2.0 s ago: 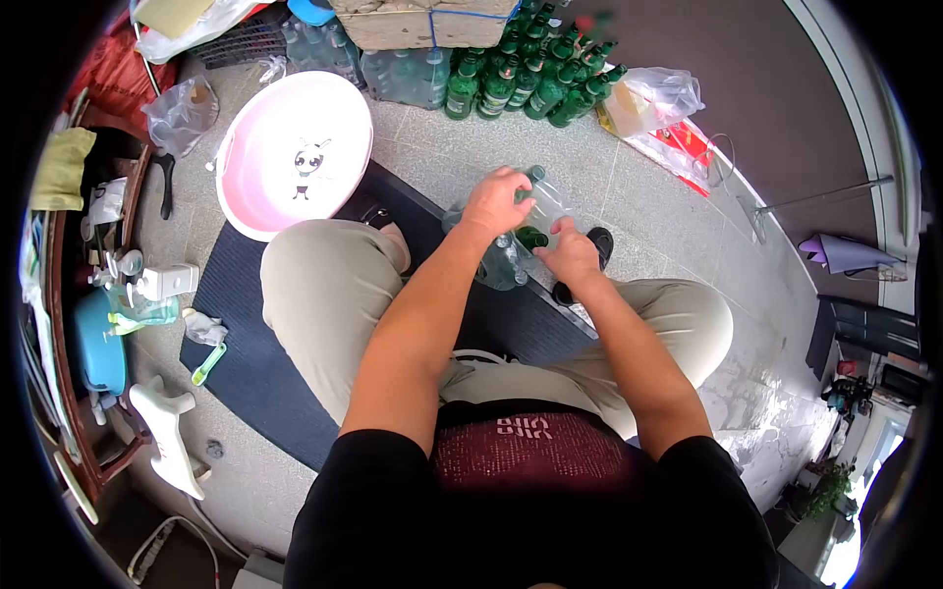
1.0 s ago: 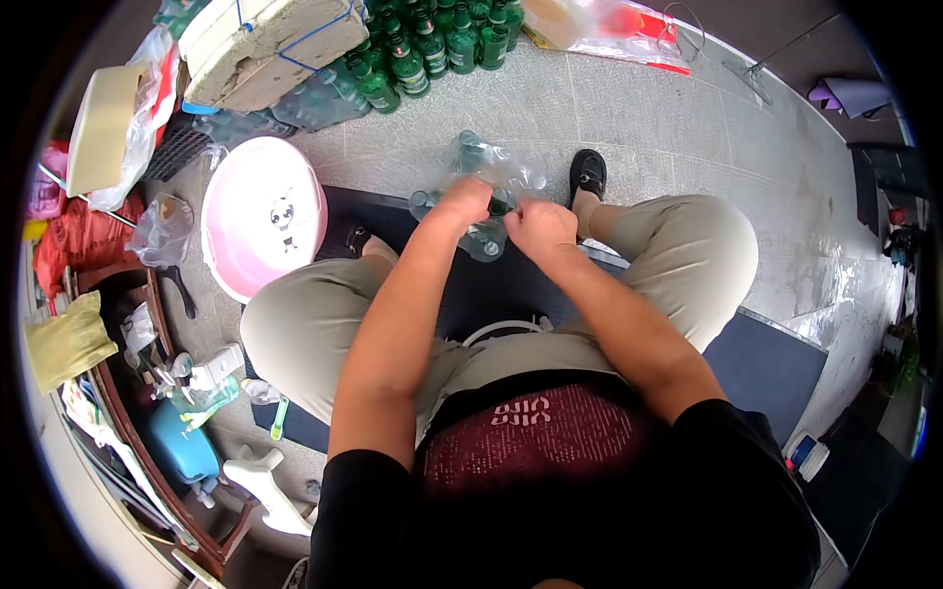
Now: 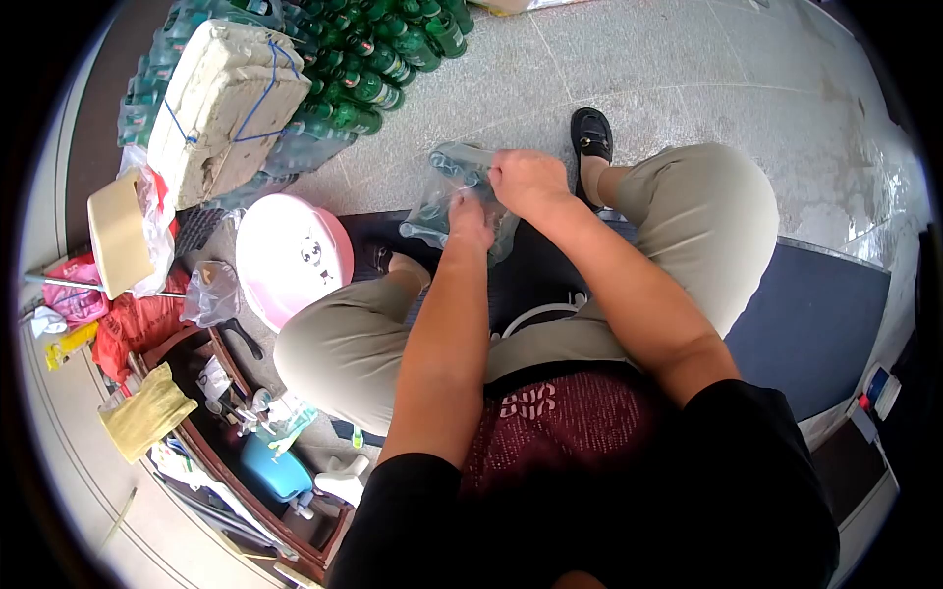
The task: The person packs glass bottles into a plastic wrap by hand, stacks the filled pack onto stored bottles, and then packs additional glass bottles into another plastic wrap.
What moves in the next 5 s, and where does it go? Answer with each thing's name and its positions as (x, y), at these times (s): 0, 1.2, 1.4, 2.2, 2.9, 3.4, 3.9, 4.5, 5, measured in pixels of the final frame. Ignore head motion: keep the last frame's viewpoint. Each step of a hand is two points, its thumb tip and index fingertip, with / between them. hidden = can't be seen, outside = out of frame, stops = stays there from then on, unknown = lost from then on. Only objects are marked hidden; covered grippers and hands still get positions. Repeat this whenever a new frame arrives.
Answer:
clear plastic bottle wrap pack: (460, 200) (466, 198) (460, 195) (424, 199) (462, 215) (429, 221) (437, 220) (419, 235) (432, 217)
green glass bottle: (373, 88) (373, 88) (373, 88) (373, 88) (415, 119) (456, 226) (461, 215) (464, 218) (480, 196)
left hand: (468, 186)/(474, 178) (498, 171)/(504, 176) (481, 174)/(488, 172) (454, 212)/(462, 206) (495, 233)/(481, 219) (449, 257)/(440, 245) (465, 241)/(457, 228) (444, 244)/(430, 227) (441, 233)/(446, 218)
right hand: (495, 179)/(502, 176) (430, 146)/(422, 148) (427, 144)/(422, 145) (324, 95)/(341, 59) (319, 92)/(341, 77) (431, 274)/(428, 257) (446, 276)/(431, 264) (459, 253)/(430, 259) (475, 240)/(465, 235)

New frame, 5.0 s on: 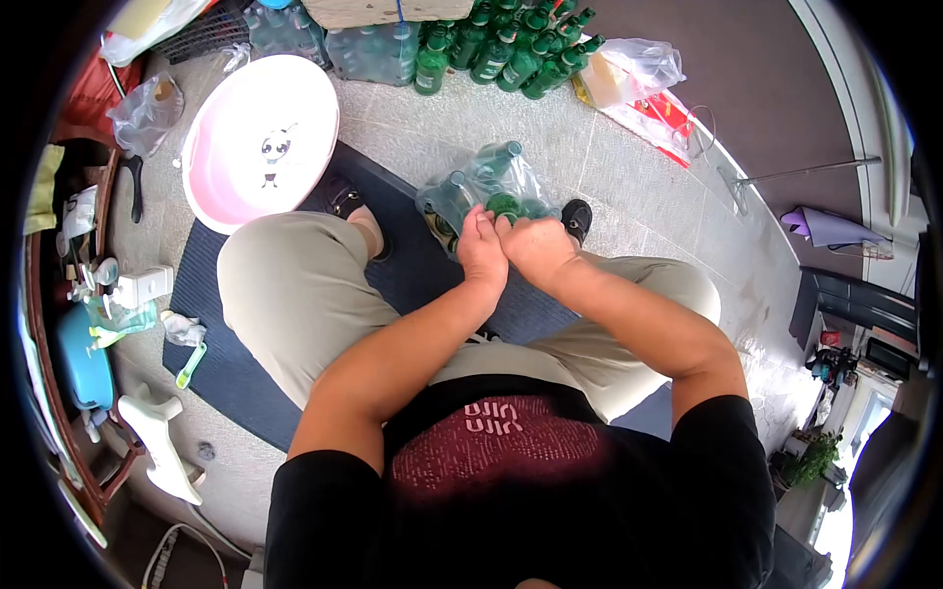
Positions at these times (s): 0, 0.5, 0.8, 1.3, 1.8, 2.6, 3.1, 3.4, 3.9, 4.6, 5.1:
clear plastic bottle wrap pack: (479, 197) (493, 196) (489, 195) (491, 199) (493, 194) (479, 198) (478, 197) (476, 198) (498, 190) (468, 185) (481, 208)
green glass bottle: (430, 66) (430, 66) (430, 66) (430, 66) (430, 66) (430, 66) (430, 66) (430, 66) (430, 66) (436, 78) (563, 146)
left hand: (483, 215)/(484, 207) (501, 207)/(504, 211) (499, 232)/(499, 227) (501, 214)/(490, 215) (512, 207)/(514, 197) (488, 189)/(493, 192) (477, 193)/(489, 203) (484, 195)/(493, 196) (531, 259)/(532, 241) (509, 268)/(506, 238) (503, 285)/(507, 255)
right hand: (516, 240)/(511, 231) (506, 247)/(502, 240) (519, 225)/(529, 217) (526, 214)/(531, 213) (531, 201)/(539, 201) (555, 169)/(553, 164) (556, 164)/(549, 172) (557, 161)/(550, 172) (545, 166)/(547, 176) (440, 68)/(458, 59) (632, 127)/(632, 121)

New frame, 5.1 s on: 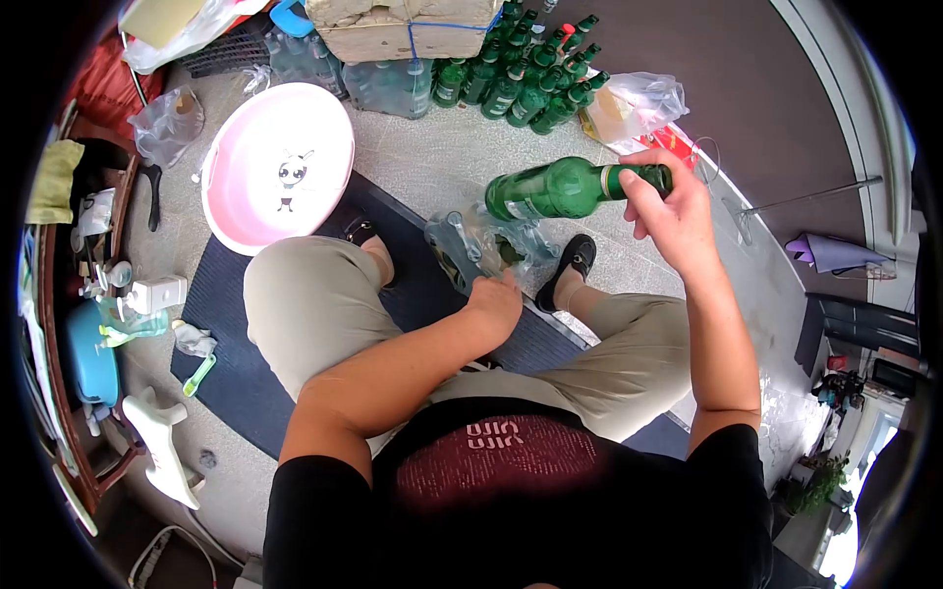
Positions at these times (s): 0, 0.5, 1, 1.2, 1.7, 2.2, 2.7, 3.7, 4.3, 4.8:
clear plastic bottle wrap pack: (486, 244) (486, 239) (484, 239) (488, 237) (489, 235) (483, 232) (482, 230) (476, 233) stops
green glass bottle: (563, 188) (520, 260) (514, 267) (512, 255) (493, 244) (497, 239) (496, 237) (501, 217) hidden hidden
left hand: (505, 319)/(510, 290) (494, 318)/(498, 301) (491, 321)/(493, 309) (490, 316)/(493, 303) (490, 330)/(494, 304) (496, 326)/(500, 301) (507, 292)/(506, 273) (501, 221)/(505, 213) (482, 194)/(507, 192) (477, 206)/(511, 211)
right hand: (622, 175)/(624, 168) (546, 287)/(553, 265) (532, 310)/(539, 285) (531, 292)/(540, 266) (496, 243)/(498, 227) (501, 237)/(500, 227) (507, 229)/(509, 216) (509, 220)/(509, 208) (507, 234)/(510, 227) (500, 223)/(508, 208)

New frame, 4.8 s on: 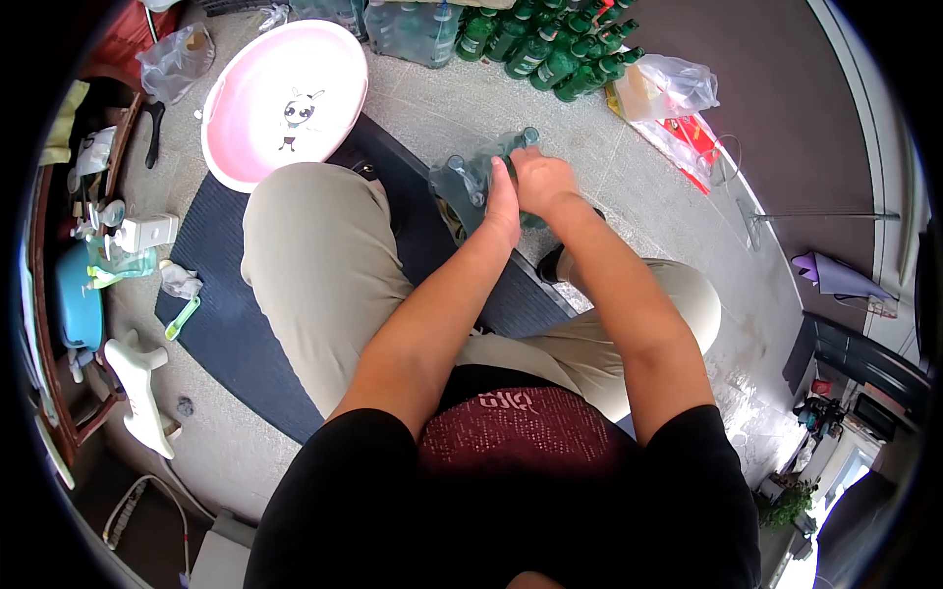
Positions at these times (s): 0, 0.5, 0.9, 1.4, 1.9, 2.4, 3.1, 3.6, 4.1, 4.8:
clear plastic bottle wrap pack: (483, 186) (486, 188) (486, 194) (491, 189) (487, 190) (490, 183) (509, 188) (503, 190) (509, 178) (501, 205)
green glass bottle: (529, 53) (529, 53) (529, 53) (529, 53) (529, 53) (529, 53) (529, 53) (529, 53) (527, 58) (600, 152)
left hand: (491, 158)/(526, 170) (510, 175)/(528, 172) (503, 174)/(517, 170) (496, 175)/(515, 182) (524, 176)/(515, 176) (523, 186)/(523, 186) (520, 199)/(527, 196) (526, 214)/(531, 205) (537, 215)/(526, 221) (521, 258)/(526, 242)
right hand: (513, 179)/(525, 164) (523, 175)/(528, 167) (514, 175)/(525, 175) (521, 171)/(533, 176) (489, 151)/(513, 156) (490, 158)/(520, 169) (530, 133)/(530, 136) (538, 96)/(548, 94) (543, 54)/(540, 48) (692, 154)/(688, 143)

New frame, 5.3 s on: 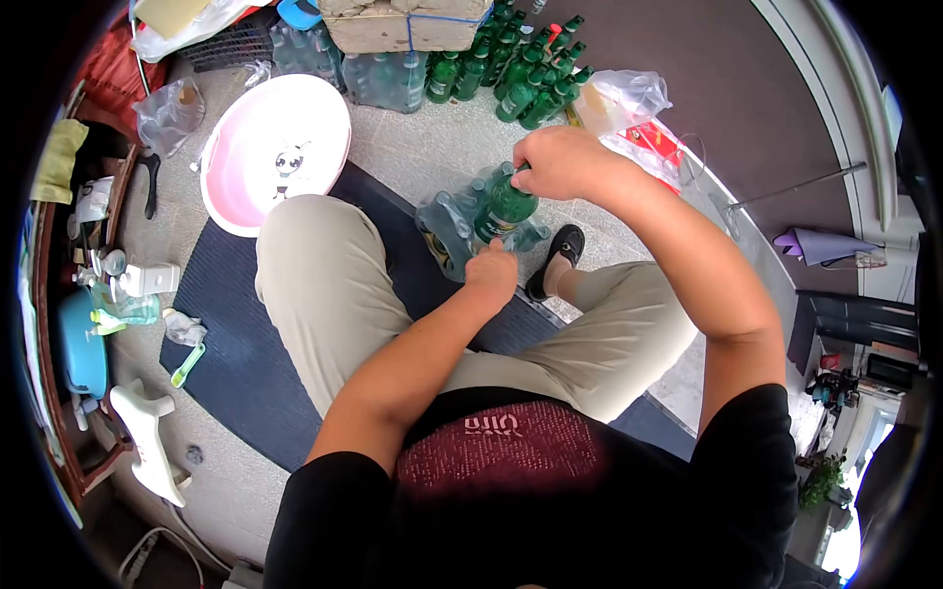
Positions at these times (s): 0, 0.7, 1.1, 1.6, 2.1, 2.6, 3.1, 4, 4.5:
clear plastic bottle wrap pack: (474, 228) (481, 233) (469, 220) (483, 215) stops
green glass bottle: (505, 205) (495, 222) (490, 230) (489, 223) (495, 249) (494, 248) (490, 249) (460, 252) hidden
left hand: (506, 269)/(505, 267) (461, 205)/(468, 201) (469, 196)/(474, 191) (483, 197)/(491, 197) (502, 223)/(500, 227) (509, 242)/(496, 242) (485, 241)/(481, 243) (512, 230)/(507, 241) (513, 229)/(509, 235)
right hand: (520, 181)/(528, 170) (497, 200)/(497, 201) (500, 248)/(502, 242) (500, 242)/(499, 235) (513, 264)/(508, 255) (515, 260)/(514, 255) (514, 233)/(517, 244) (534, 203)/(520, 212) (534, 202)/(522, 209)

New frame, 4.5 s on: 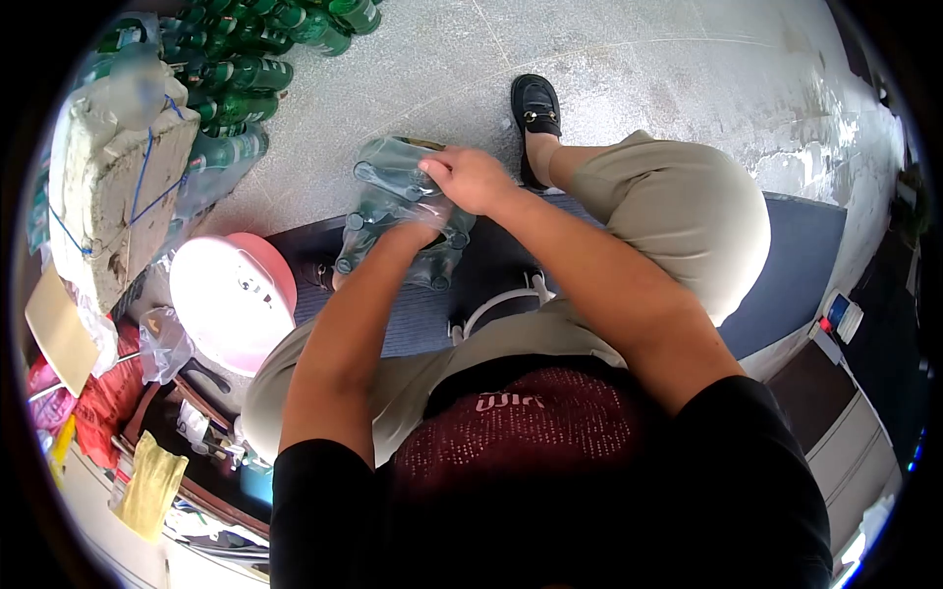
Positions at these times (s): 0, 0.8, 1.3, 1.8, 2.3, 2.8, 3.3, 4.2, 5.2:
clear plastic bottle wrap pack: (404, 211) (396, 231) (379, 223) (390, 238) (385, 260) (383, 264) (379, 265) (378, 267) (383, 244)
green glass bottle: (354, 13) (354, 13) (350, 9) (404, 59) (436, 267) (421, 246) (410, 249) (409, 217) (427, 226)
left hand: (444, 177)/(450, 175) (464, 291)/(447, 265) (471, 286)/(444, 259) (477, 288)/(457, 251) (479, 322)/(477, 284) (485, 337)/(481, 309) (487, 340)/(483, 311) (469, 327)/(469, 312) (494, 318)/(492, 293)
right hand: (424, 165)/(426, 167) (427, 138)/(443, 120) outside (392, 80)/(398, 36) (439, 379)/(421, 335) (442, 336)/(413, 319) (413, 338)/(397, 313) (399, 295)/(369, 266) (443, 309)/(413, 282)

